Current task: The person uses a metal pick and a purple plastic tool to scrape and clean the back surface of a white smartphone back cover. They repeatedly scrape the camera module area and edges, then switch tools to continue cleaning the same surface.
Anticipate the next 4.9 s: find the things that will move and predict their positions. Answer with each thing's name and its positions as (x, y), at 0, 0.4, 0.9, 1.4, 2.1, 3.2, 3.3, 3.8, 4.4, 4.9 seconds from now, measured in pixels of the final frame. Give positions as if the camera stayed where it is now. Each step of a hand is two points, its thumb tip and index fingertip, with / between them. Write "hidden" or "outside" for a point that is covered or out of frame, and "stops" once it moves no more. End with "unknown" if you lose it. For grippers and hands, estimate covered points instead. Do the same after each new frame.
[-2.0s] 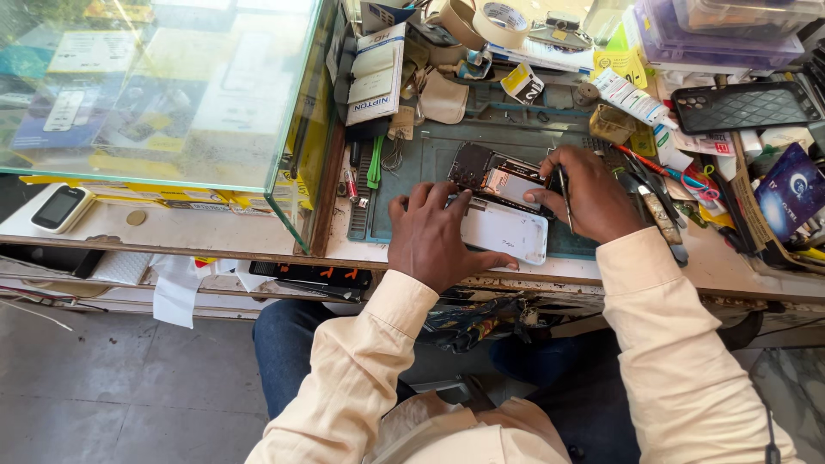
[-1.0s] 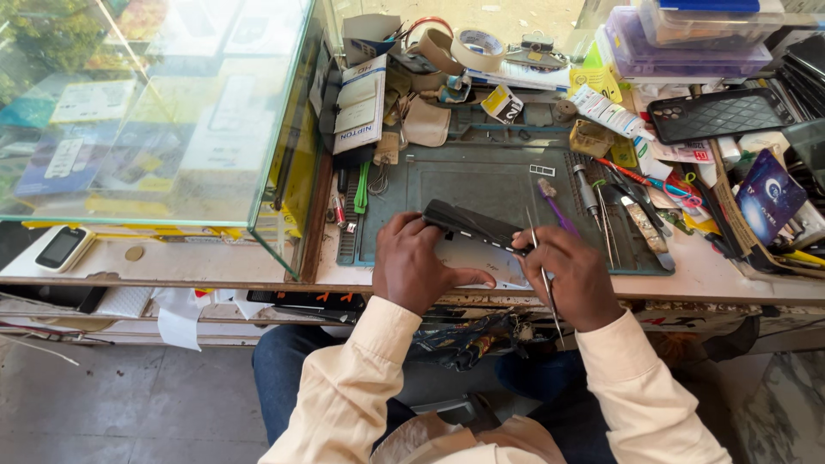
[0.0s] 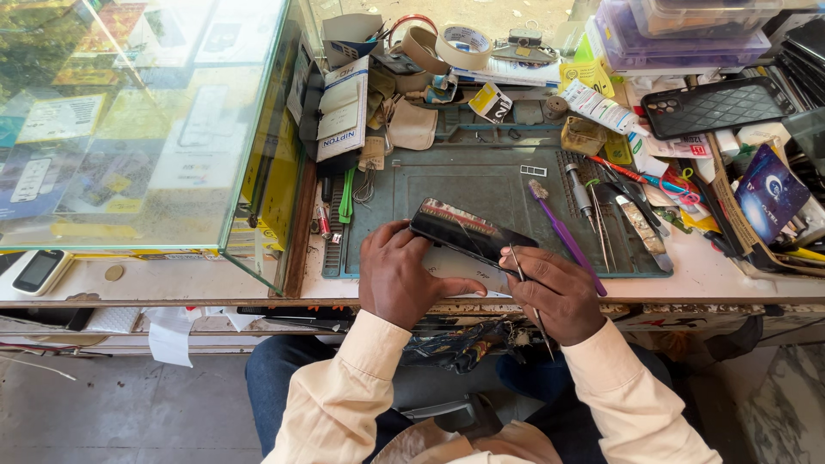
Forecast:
opened black smartphone body: (469, 233) (471, 232) (482, 201) (475, 203) stops
thin metal pick: (531, 300) (552, 282) (564, 215) (546, 204) (552, 253) (516, 271) stops
left hand: (480, 290)/(434, 242) (482, 288)/(432, 234) (481, 289)/(436, 239) (483, 287)/(437, 237) (477, 268)/(432, 229) (440, 248)/(447, 224) (441, 249)/(448, 225) (441, 252)/(449, 228) (437, 245)/(452, 227) (432, 246)/(451, 227)
right hand: (506, 279)/(512, 283) (515, 256)/(539, 269) (524, 204)/(549, 207) (514, 201)/(532, 200) (510, 215)/(505, 207) (476, 256)/(473, 244) (476, 256)/(473, 244) (473, 256)/(470, 243) stops

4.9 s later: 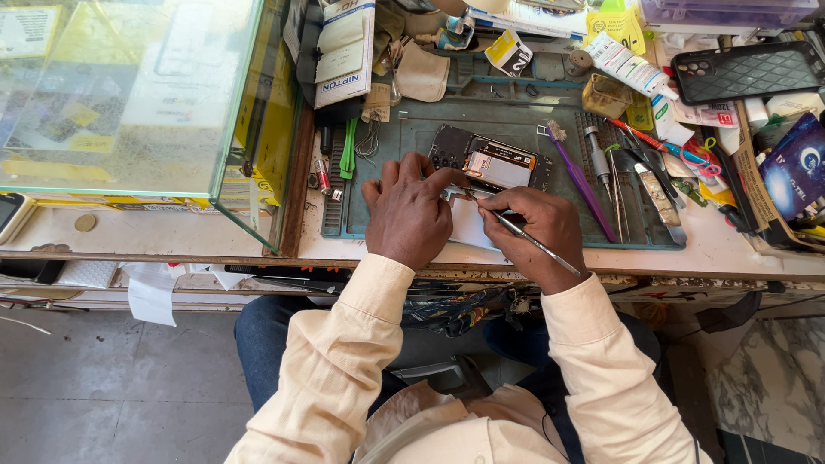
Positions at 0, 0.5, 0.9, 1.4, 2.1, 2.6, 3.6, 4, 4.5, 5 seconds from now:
white smartphone back cover: (465, 220) (465, 220) (465, 219) (466, 220) (466, 219) (466, 219) (455, 203) (460, 206) (464, 212) (462, 215)
left hand: (440, 204)/(462, 184) (440, 204)/(462, 185) (440, 203)/(462, 184) (439, 204)/(463, 183) (438, 204)/(463, 183) (445, 202)/(462, 185) (534, 277)/(526, 253) (532, 283)/(534, 272) (487, 316)/(476, 313) (447, 197)/(446, 176)

